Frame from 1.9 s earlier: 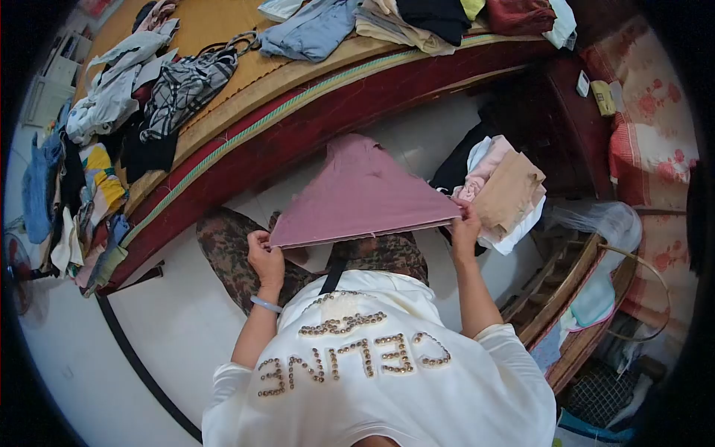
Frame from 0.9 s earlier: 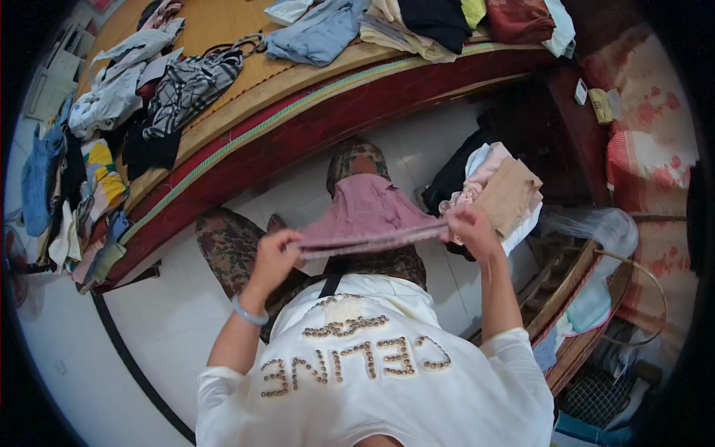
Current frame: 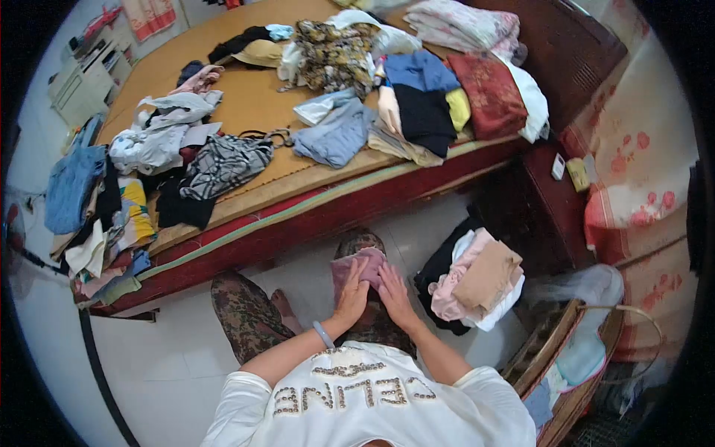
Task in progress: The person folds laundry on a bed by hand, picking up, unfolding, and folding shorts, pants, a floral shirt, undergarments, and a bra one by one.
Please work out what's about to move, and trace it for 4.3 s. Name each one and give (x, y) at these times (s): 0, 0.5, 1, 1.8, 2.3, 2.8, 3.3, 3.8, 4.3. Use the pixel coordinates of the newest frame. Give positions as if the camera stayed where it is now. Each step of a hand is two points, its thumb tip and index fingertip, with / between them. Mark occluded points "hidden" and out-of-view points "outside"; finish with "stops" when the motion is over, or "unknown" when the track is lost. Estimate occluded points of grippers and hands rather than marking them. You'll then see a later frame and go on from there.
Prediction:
mauve pink underwear: (360, 268) (426, 201) (416, 115) (425, 122) stops
brown floral and white clothing bundle: (333, 54) (333, 54) (333, 54) (334, 48) (358, 19) (298, 40) stops
mustard tan bra: (259, 53) (259, 53) (259, 53) (259, 53) (259, 53) (251, 49) outside (317, 75) (317, 75)
left hand: (367, 283)/(366, 260) (359, 259)/(367, 232) (241, 164)/(248, 154) (236, 125)/(235, 130) (238, 125)/(237, 131) (238, 125)/(236, 129) (237, 126)/(235, 130) (237, 125)/(236, 130) (238, 127)/(235, 117)
right hand: (379, 289)/(383, 268) (439, 205)/(428, 189) (419, 136)/(417, 124) (349, 36)/(363, 33) (369, 7)/(379, 2) (268, 46)/(266, 49) outside (266, 69)/(271, 53) outside

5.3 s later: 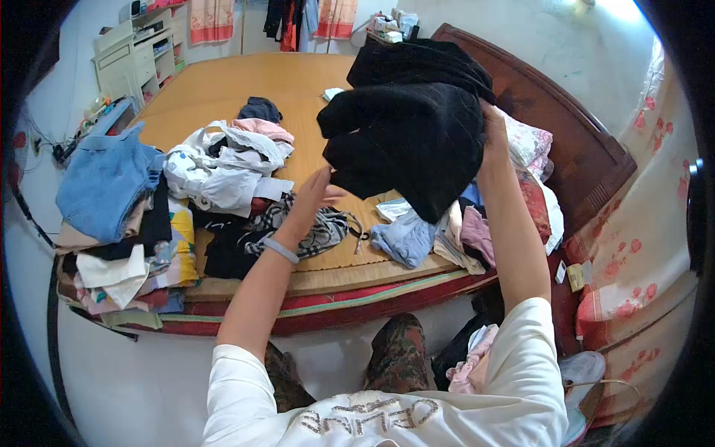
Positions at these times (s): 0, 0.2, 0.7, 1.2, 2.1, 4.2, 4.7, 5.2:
black pinstriped shorts: (408, 129) (449, 237) (571, 398) (515, 381) (574, 385) hidden (422, 343) (430, 351)
left hand: (327, 172)/(339, 172) (333, 170)/(360, 166) (458, 287)/(462, 284) (514, 222)/(518, 194) (465, 281)/(461, 248) unknown
right hand: (471, 98)/(458, 86) (482, 141)/(465, 128) (549, 253)/(538, 229) (536, 287)/(527, 248) (617, 188)/(610, 168) unknown

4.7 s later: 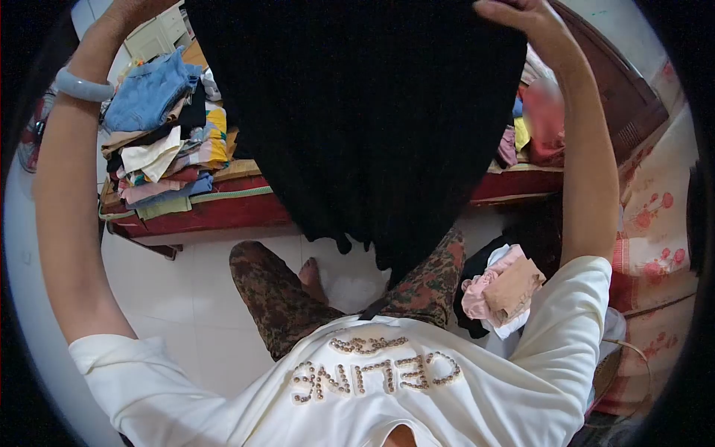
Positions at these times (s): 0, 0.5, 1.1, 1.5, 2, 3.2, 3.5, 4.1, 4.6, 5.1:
black pinstriped shorts: (357, 112) (365, 120) (373, 103) (378, 119) hidden (371, 137) (369, 129) (376, 142) (369, 150) (362, 147)
right hand: (478, 8)/(473, 11) outside/(514, 11) (520, 4)/(529, 17) (523, 27)/(515, 16) unknown

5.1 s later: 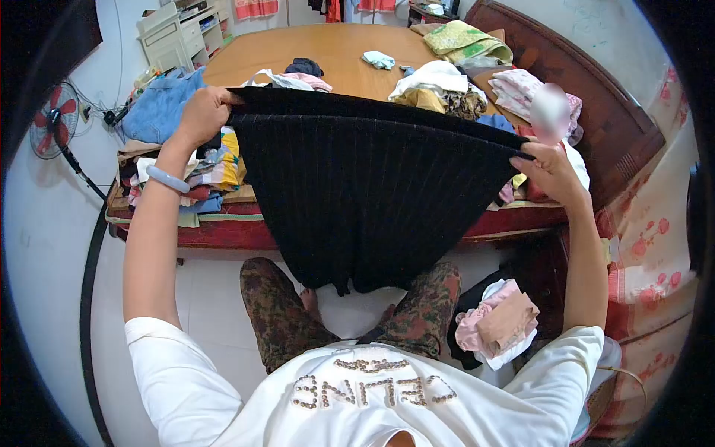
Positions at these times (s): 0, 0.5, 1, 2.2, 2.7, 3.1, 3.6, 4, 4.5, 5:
black pinstriped shorts: (366, 184) (374, 178) (375, 175) (367, 161) (396, 137) (435, 140) (445, 153) (439, 181) (441, 204) (426, 195)
left hand: (225, 108)/(240, 103) (257, 87)/(267, 87) (258, 92)/(258, 84) outside (338, 206)/(351, 213) (368, 221)/(375, 225) (382, 236)/(383, 241) (328, 210)/(325, 209) (316, 211)/(322, 202) (312, 179)/(321, 162)
right hand: (514, 163)/(527, 161) (504, 111)/(501, 105) (508, 102)/(500, 92) (436, 3)/outside (462, 35)/(449, 19) (516, 48)/(507, 28) (520, 71)/(509, 47) (561, 86)/(557, 70) (576, 134)/(566, 120) (583, 127)/(578, 110)

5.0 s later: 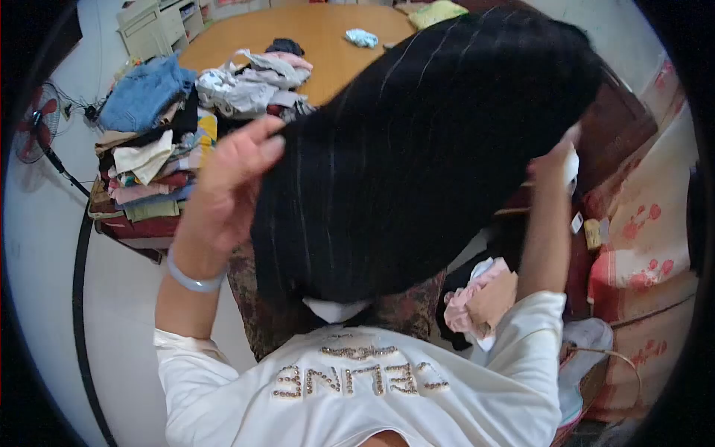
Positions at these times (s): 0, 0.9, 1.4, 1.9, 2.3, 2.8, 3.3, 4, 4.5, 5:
black pinstriped shorts: (408, 168) (327, 276) (342, 281) (342, 262) (336, 198) (343, 141) (326, 115) (353, 1) (348, 159) (350, 142)
left hand: (277, 150)/(290, 132) (257, 216)/(260, 208) (302, 259)/(300, 228) (255, 229)/(269, 222) (196, 129)/(228, 122) (211, 66)/(223, 51) (127, 44)/(147, 27) outside (279, 225)/(277, 234) (262, 187)/(260, 193)
right hand: (575, 103)/(570, 86) (350, 269)/(336, 267) (332, 256)/(318, 254) (400, 222)/(378, 219) (469, 171)/(450, 165) (492, 70)/(482, 62) (542, 53)/(534, 38) outside (432, 218)/(431, 210) (449, 180)/(444, 177)

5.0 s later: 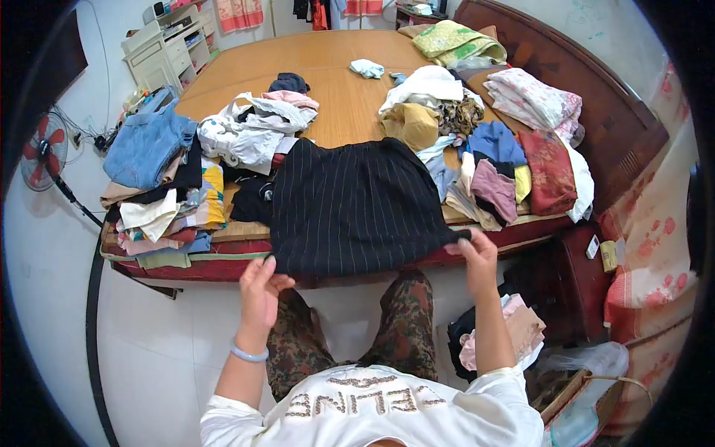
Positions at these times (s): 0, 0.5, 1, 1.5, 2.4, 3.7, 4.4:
black pinstriped shorts: (357, 209) (353, 177) (347, 173) (343, 177) (368, 180) (369, 177) (356, 263)
left hand: (269, 260)/(268, 266) (337, 153)/(320, 128) (343, 176)/(328, 158) (341, 176)/(326, 159) (345, 177)/(333, 161) (359, 209)/(374, 210) (287, 253)/(305, 247)
right hand: (462, 240)/(458, 236) (388, 156)/(396, 133) (382, 171)/(385, 151) (383, 170)/(385, 150) (387, 209)/(396, 204) (382, 151)/(364, 147) (397, 294)/(390, 271)

